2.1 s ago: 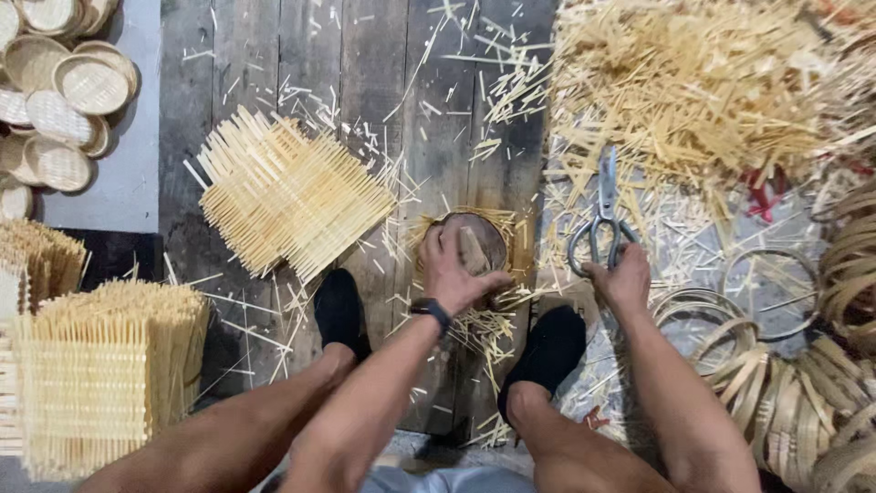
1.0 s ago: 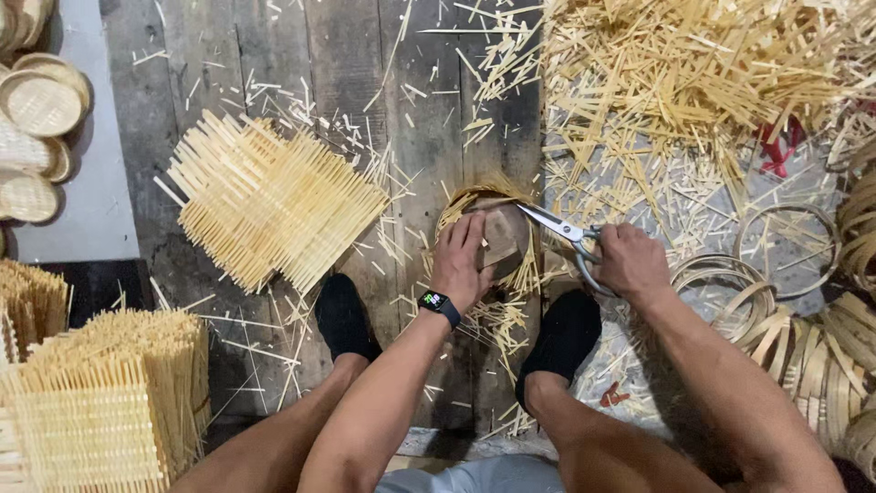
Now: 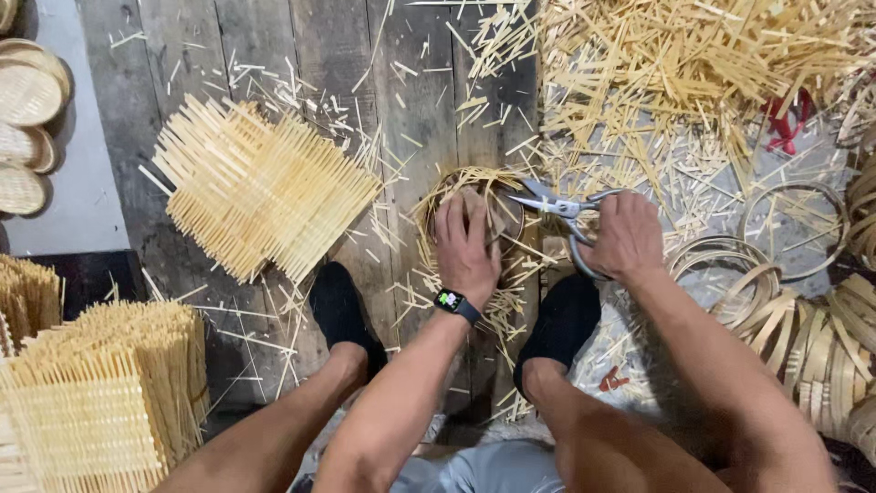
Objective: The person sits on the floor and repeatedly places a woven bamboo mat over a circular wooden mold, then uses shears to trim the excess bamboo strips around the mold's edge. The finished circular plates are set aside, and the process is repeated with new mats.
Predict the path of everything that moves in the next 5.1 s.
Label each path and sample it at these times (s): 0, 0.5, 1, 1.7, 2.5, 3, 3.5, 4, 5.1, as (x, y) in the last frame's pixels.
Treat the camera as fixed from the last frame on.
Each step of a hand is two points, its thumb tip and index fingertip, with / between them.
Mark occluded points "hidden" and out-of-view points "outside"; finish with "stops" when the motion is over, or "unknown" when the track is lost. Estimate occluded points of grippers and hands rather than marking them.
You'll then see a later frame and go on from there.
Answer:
metal shears: (567, 210) (567, 211) (555, 202) (566, 209) (571, 209) (563, 214) (572, 212) (652, 184) (652, 184)
round wooden mold: (479, 222) (476, 218) (499, 226) (489, 227) (491, 226) (489, 229) (486, 232) (508, 253) (510, 236)
round woven bamboo plate: (475, 222) (476, 217) (497, 226) (489, 227) (491, 227) (489, 230) (486, 232) (509, 248) (510, 236)
left hand: (491, 243)/(479, 198) (501, 235)/(432, 212) (501, 257)/(482, 188) (524, 254)/(510, 204) (520, 260)/(506, 197) (509, 271)/(517, 210) (490, 283)/(516, 227) (501, 209)/(497, 203) (482, 269)/(489, 266)
right hand: (570, 237)/(610, 212) (575, 233)/(609, 217) (588, 222)/(608, 206) (567, 240)/(609, 211) (612, 228)/(618, 205) (608, 237)/(609, 227) (590, 243)/(609, 234) (550, 237)/(551, 231) (546, 262)/(541, 262)

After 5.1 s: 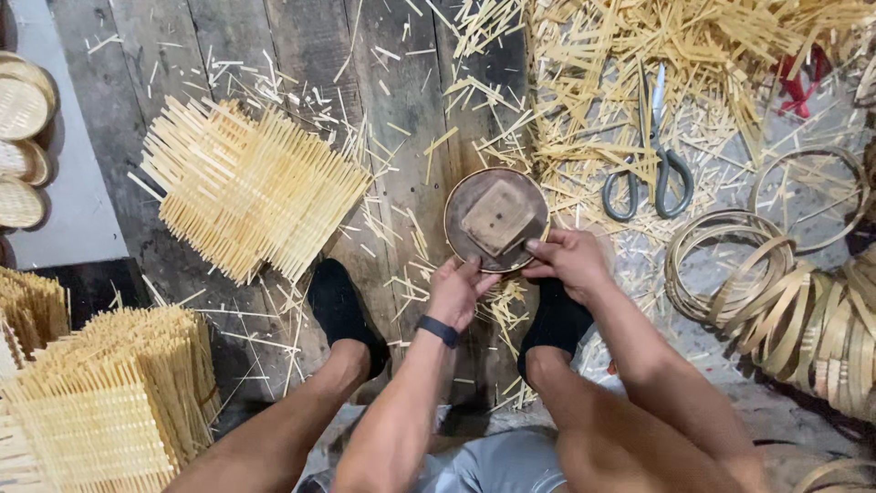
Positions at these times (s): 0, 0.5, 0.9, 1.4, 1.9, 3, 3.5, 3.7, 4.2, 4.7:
round wooden mold: (497, 219) (485, 219) (499, 236) (561, 219) (511, 234) hidden hidden hidden hidden hidden
round woven bamboo plate: (497, 219) (470, 207) (479, 219) (458, 257) hidden hidden hidden hidden hidden hidden
woven bamboo mat: (285, 196) (285, 196) (285, 196) (285, 196) (285, 196) (451, 210) (455, 203) (471, 197) (460, 201) (460, 201)
thin bamboo hoop: hidden hidden hidden hidden hidden hidden hidden hidden (793, 144) (482, 321)
left hand: (471, 254)/(477, 251) (451, 251)/(447, 227) (453, 217)/(461, 198) (420, 228)/(412, 238) (474, 220)/(481, 247) (451, 288)/(466, 254) (406, 217)/(399, 209) (419, 207)/(412, 195) (398, 176)/(377, 156) (419, 245)/(454, 256)
right hand: (535, 244)/(530, 243) (536, 231)/(518, 231) (513, 240)/(500, 227) (593, 225)/(561, 204) (534, 241)/(511, 220) (508, 218)/(512, 203) (509, 209)/(516, 194) (586, 180)/(609, 162) (707, 180)/(704, 170) (507, 309)/(510, 247)

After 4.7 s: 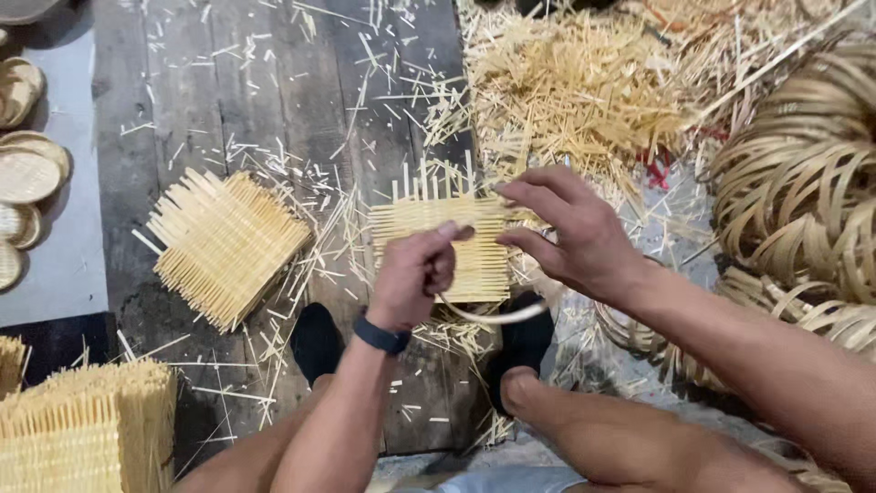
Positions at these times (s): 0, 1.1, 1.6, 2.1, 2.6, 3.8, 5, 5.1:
thin bamboo hoop: (493, 267) (444, 278) (447, 270) (422, 248) (439, 253) (442, 255) (448, 248) (449, 246)
left hand: (445, 229)/(466, 240) (383, 220)/(393, 249) (383, 228)/(393, 263) (362, 231)/(374, 233) (395, 254)/(389, 250) (399, 250)/(395, 246) (445, 198)/(442, 206) (446, 201)/(439, 211)
right hand: (512, 243)/(513, 198) (501, 212)/(501, 248) (501, 204)/(495, 233) (474, 237)/(481, 228) (482, 245)/(486, 238) (491, 248)/(496, 243) (480, 198)/(480, 211) (470, 194)/(469, 203)

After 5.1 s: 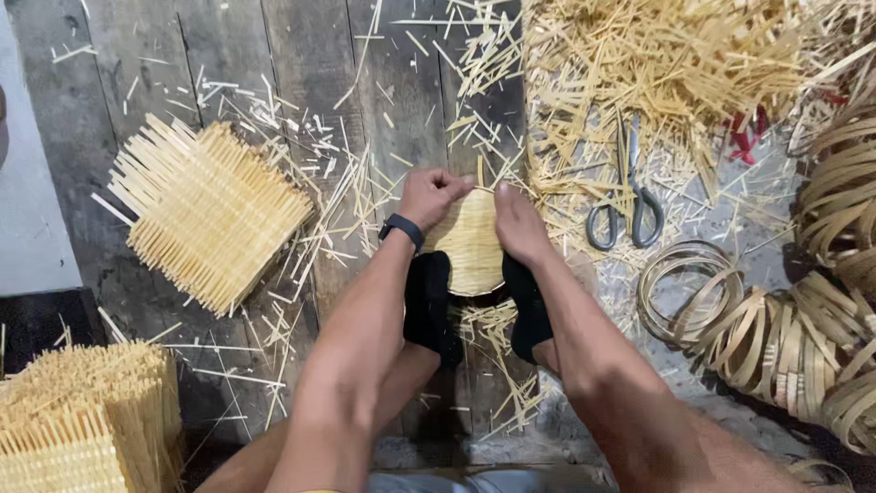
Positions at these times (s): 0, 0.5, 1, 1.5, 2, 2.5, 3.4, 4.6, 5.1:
metal shears: (627, 190) (627, 190) (627, 190) (603, 218) (568, 268) (544, 246) (544, 252) (544, 245) (537, 247)
round wooden mold: hidden hidden (480, 263) (473, 253) (481, 255) (496, 270) (494, 276) (487, 276) (489, 283)
woven bamboo mat: (471, 242) (474, 253) (481, 258) (471, 253) (479, 256) (490, 268) (488, 274) (480, 275) (483, 281)
left hand: (470, 183)/(460, 194) (468, 202)/(454, 201) (454, 318)/(466, 308) (490, 275)/(439, 226) (494, 285)/(463, 229) (480, 295)/(495, 237) (493, 307)/(482, 242) (493, 303)/(478, 250) (478, 310)/(498, 256)
right hand: (503, 182)/(498, 187) (540, 182)/(520, 193) (653, 264)/(662, 266) (599, 254)/(618, 237) (561, 287)/(586, 257) (560, 265)/(591, 245) (568, 273)/(588, 260) (559, 270)/(587, 247) (580, 246)/(583, 239)

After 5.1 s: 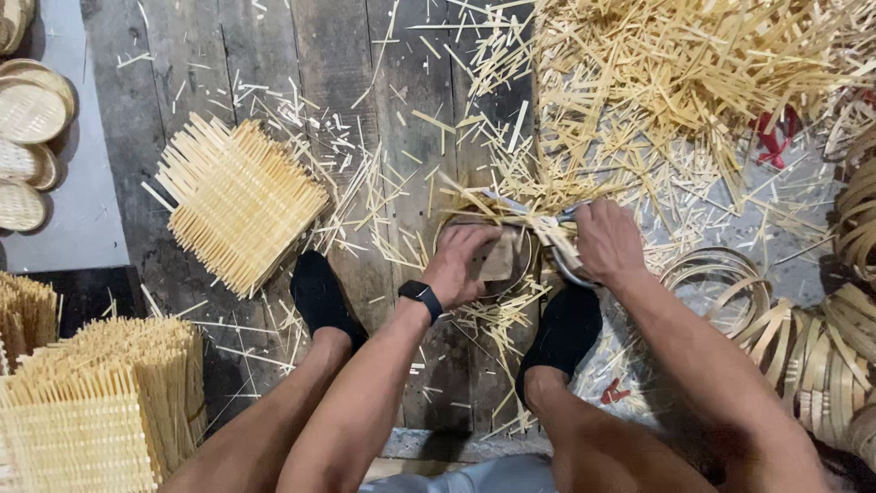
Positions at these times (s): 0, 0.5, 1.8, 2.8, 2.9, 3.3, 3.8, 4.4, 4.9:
metal shears: (545, 223) (556, 222) (656, 192) stops
round wooden mold: (489, 255) (483, 246) (484, 259) (496, 262) (495, 258) (485, 243) (522, 249) (545, 263) (537, 268)
woven bamboo mat: (487, 255) (483, 246) (486, 255) (498, 262) (497, 258) (487, 243) (498, 241) (448, 258) outside
left hand: (477, 281)/(498, 228) (505, 278)/(496, 218) (471, 217)/(465, 209) (457, 259)/(452, 259) (454, 258)/(447, 258) (470, 278)/(472, 276) (495, 267)/(481, 233) (405, 242)/(410, 254) (387, 216)/(416, 216)
right hand: (593, 225)/(598, 218) (580, 236)/(592, 220) (580, 232)/(595, 216) (539, 255)/(548, 261) (542, 254)/(551, 261) (521, 266)/(525, 273) (515, 269)/(533, 241) (580, 281)/(548, 245) (568, 280)/(545, 254)

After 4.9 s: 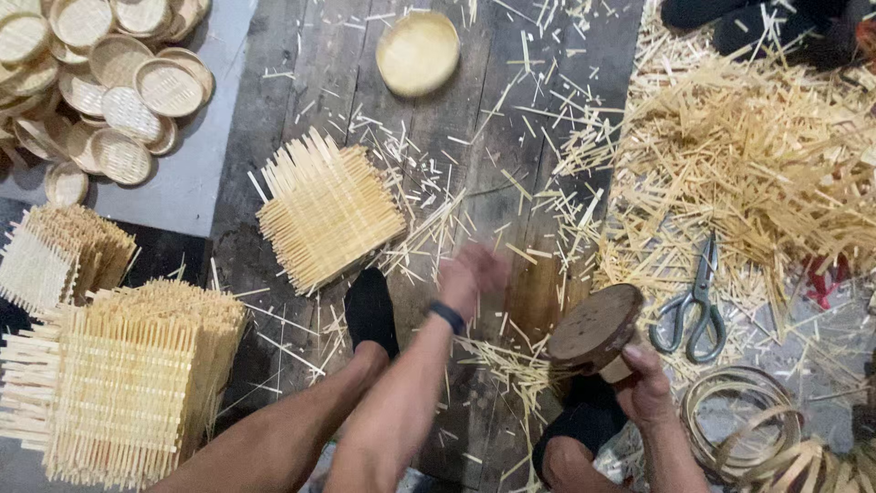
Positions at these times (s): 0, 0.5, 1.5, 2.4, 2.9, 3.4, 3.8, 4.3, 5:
round wooden mold: (598, 331) (517, 292) hidden hidden hidden hidden hidden hidden hidden
woven bamboo mat: (328, 211) (328, 211) (523, 283) (511, 276) (524, 272) stops
thin bamboo hoop: hidden hidden hidden hidden hidden outside (608, 347) (582, 335) (533, 299)
bunch of bamboo hoops: (740, 422) (740, 422) (740, 422) (745, 414) (820, 304) (826, 308) stops
left hand: (465, 249)/(490, 256) (421, 242)/(409, 217) (493, 309)/(483, 283) (460, 263)/(432, 240) (446, 257)/(422, 239) (590, 286)/(580, 255) (553, 268)/(570, 285) (521, 254)/(527, 282) (491, 266)/(489, 258)
right hand: (630, 348)/(607, 320) (571, 326)/(579, 305) (565, 303)/(570, 294) (695, 413)/(722, 409) (808, 327)/(827, 321) outside (731, 289)/(700, 325) (685, 296)/(658, 324) (588, 297)/(596, 291)

